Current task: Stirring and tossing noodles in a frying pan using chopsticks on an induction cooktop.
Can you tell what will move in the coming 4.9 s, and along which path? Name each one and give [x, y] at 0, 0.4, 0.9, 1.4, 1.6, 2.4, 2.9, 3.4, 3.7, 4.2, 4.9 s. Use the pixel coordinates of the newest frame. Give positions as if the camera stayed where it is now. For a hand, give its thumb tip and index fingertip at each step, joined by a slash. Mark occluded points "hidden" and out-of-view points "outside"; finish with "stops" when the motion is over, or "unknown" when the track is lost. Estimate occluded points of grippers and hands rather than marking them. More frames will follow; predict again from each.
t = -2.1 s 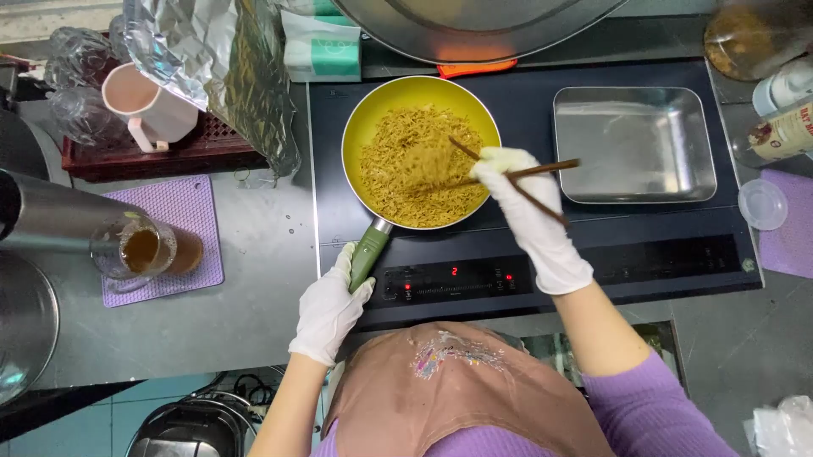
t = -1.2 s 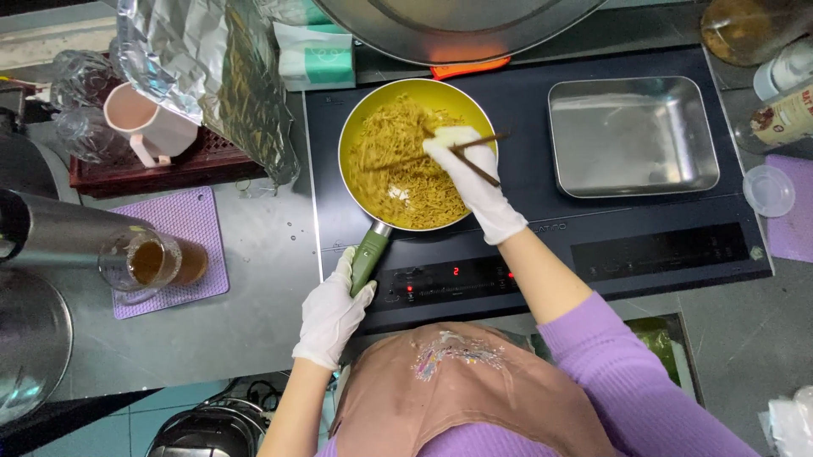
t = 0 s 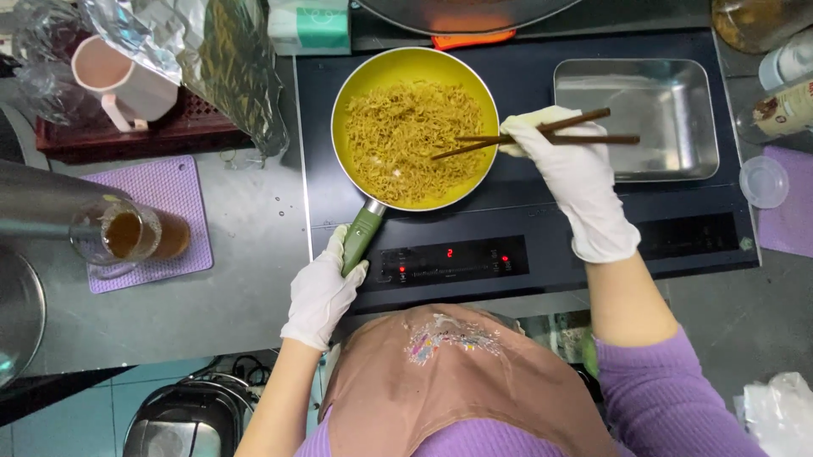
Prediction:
pair of brown wooden chopsticks: [533, 136] [529, 161] [498, 161] [493, 147] [506, 150] [490, 163] [434, 137] [504, 138] [477, 173] [502, 159] [486, 134]
right hand: [499, 121]/[508, 123] [500, 148]/[513, 144] [474, 150]/[480, 146] [461, 146]/[478, 124] [486, 143]/[499, 135] [486, 156]/[490, 147] [431, 134]/[436, 126] [509, 128]/[508, 119] [470, 172]/[477, 165] [508, 152]/[511, 134] [494, 125]/[493, 117]

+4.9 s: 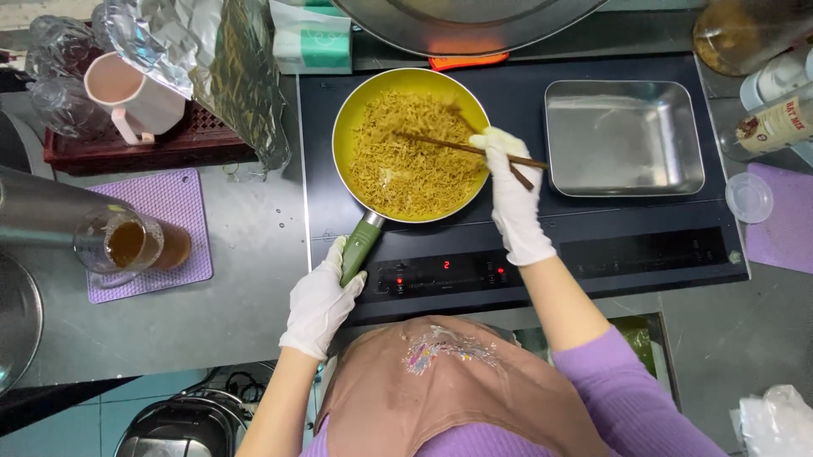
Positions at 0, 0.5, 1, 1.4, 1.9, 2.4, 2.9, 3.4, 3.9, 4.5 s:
pair of brown wooden chopsticks: [480, 149] [488, 156] [459, 183] [506, 188] [493, 164] [488, 179] [479, 146] [507, 145] [467, 194] [435, 153]
right hand: [487, 140]/[486, 133] [477, 149]/[479, 140] [448, 186]/[453, 180] [499, 181]/[507, 171] [482, 155]/[492, 149] [492, 175]/[492, 169] [466, 136]/[473, 129] [493, 130]/[497, 121] [457, 190]/[464, 185] [426, 147]/[426, 141]

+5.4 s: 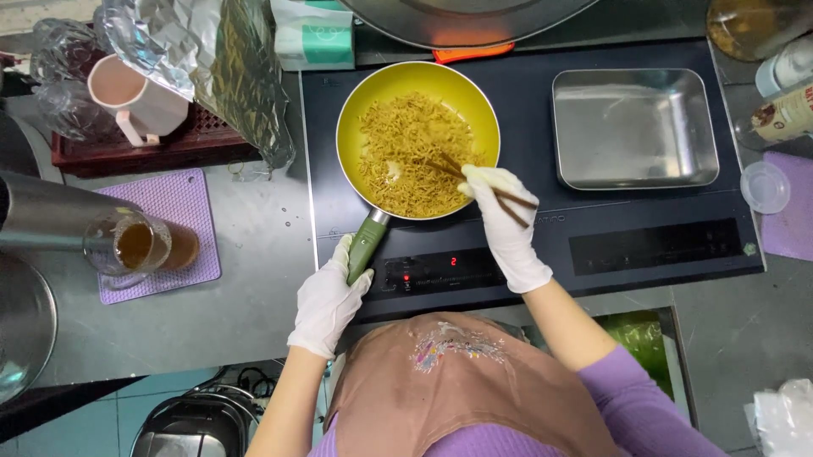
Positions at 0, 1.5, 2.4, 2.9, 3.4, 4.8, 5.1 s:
pair of brown wooden chopsticks: [480, 185] [465, 180] [481, 184] [519, 193] [494, 147] [515, 151] [494, 209]
right hand: [466, 177]/[468, 172] [454, 173]/[457, 165] [481, 177]/[480, 169] [509, 184]/[518, 178] [488, 137]/[490, 129] [520, 138]/[520, 127] [487, 207]/[496, 196]

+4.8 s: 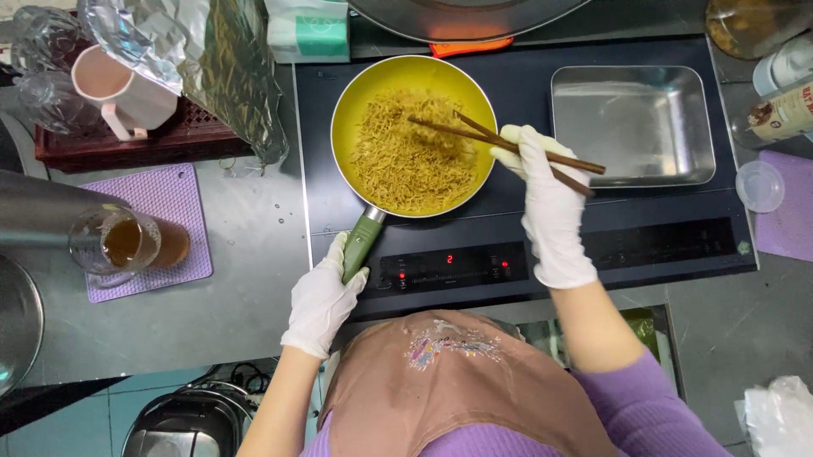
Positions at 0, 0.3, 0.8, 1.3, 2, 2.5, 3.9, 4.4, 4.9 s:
pair of brown wooden chopsticks: [513, 149] [491, 208] [488, 167] [490, 167] [481, 134] [492, 150] [460, 182] [504, 196] [468, 136]
right hand: [518, 136]/[518, 125] [484, 205]/[493, 194] [462, 168]/[467, 160] [478, 164]/[486, 157] [466, 133]/[474, 125] [474, 145]/[482, 137] [447, 182]/[450, 171] [496, 187]/[504, 180] [460, 123]/[460, 121]

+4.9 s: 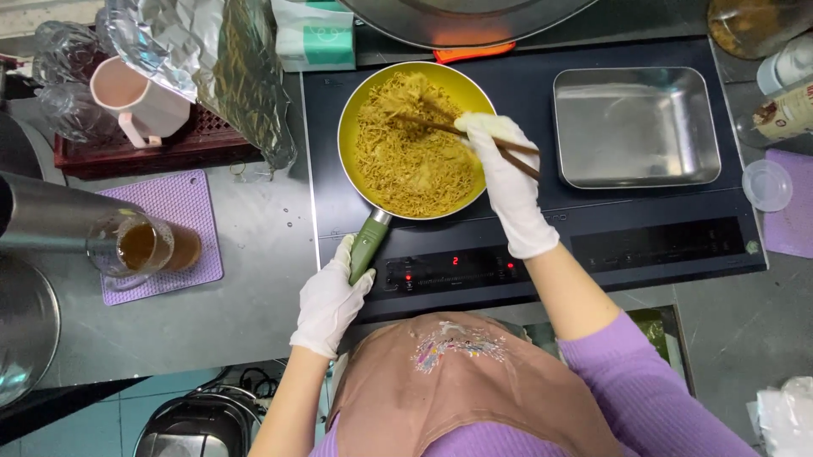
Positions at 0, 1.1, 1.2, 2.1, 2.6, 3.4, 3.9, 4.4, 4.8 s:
pair of brown wooden chopsticks: [473, 137] [468, 168] [484, 162] [486, 180] [509, 193] [477, 206] [523, 146] [513, 169] [500, 104]
right hand: [464, 125]/[464, 123] [447, 160]/[455, 153] [476, 152]/[479, 143] [467, 172]/[483, 172] [465, 181]/[465, 179] [457, 204]/[452, 197] [525, 131]/[518, 126] [509, 151]/[506, 144] [500, 88]/[497, 87]

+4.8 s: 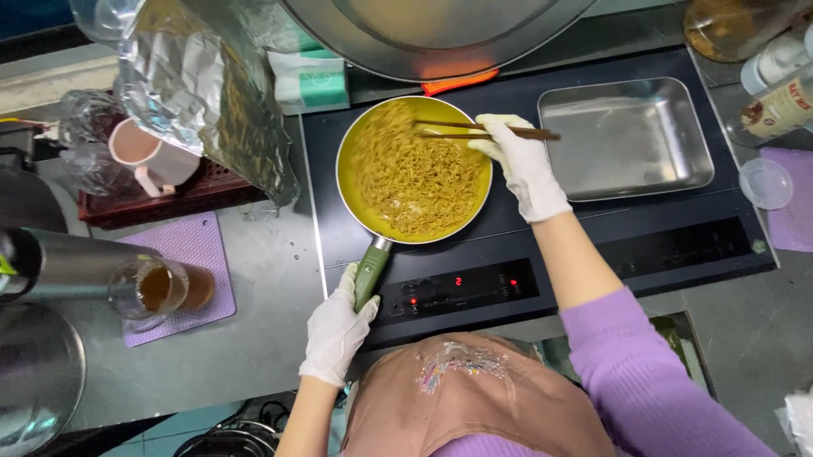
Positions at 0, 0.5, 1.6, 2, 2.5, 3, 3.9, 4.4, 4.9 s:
pair of brown wooden chopsticks: [484, 131] [484, 194] [508, 226] [471, 178] [491, 193] [448, 216] [475, 189] [423, 161] [499, 186]
yellow fried noodles: [415, 174] [413, 192] [407, 179] [405, 182] [403, 180] [387, 181] [410, 174] [395, 181] [405, 175]
right hand: [482, 117]/[480, 115] [465, 184]/[466, 179] [491, 224]/[502, 213] [451, 165]/[460, 163] [488, 183]/[488, 178] [441, 212]/[448, 201] [454, 172]/[461, 173] [403, 150]/[414, 144] [471, 172]/[482, 168]

